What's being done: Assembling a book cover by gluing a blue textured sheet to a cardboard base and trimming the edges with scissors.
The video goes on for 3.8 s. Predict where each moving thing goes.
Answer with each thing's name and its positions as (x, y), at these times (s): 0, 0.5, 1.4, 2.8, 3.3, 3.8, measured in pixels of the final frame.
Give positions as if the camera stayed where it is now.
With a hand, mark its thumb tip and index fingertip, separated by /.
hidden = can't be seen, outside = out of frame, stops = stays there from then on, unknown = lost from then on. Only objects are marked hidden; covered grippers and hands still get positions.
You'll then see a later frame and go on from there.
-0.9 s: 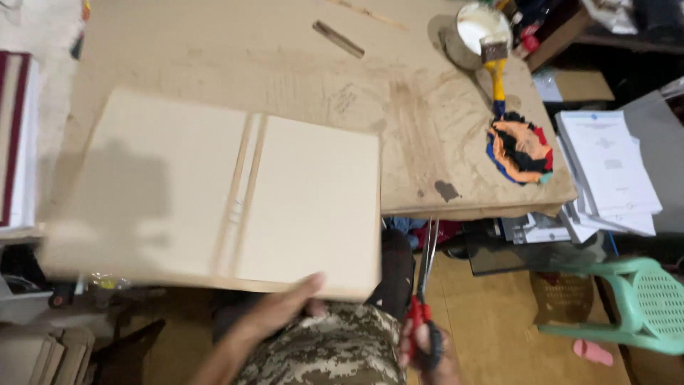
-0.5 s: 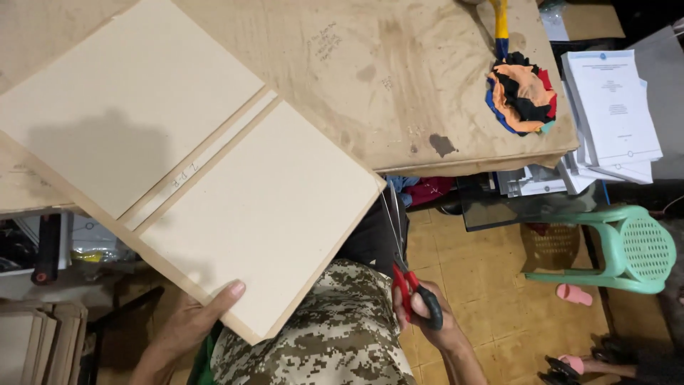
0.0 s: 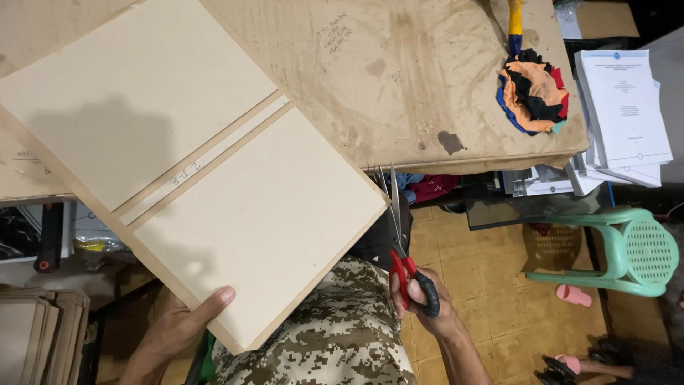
cardboard book cover: (189, 173) (190, 173) (189, 175) (225, 134) outside outside
red and black scissors: (401, 252) (398, 255) (397, 254) hidden hidden (458, 101)
left hand: (228, 292)/(229, 272) (226, 291)/(226, 262) (231, 294)/(228, 269) (162, 197)/(184, 198) outside outside

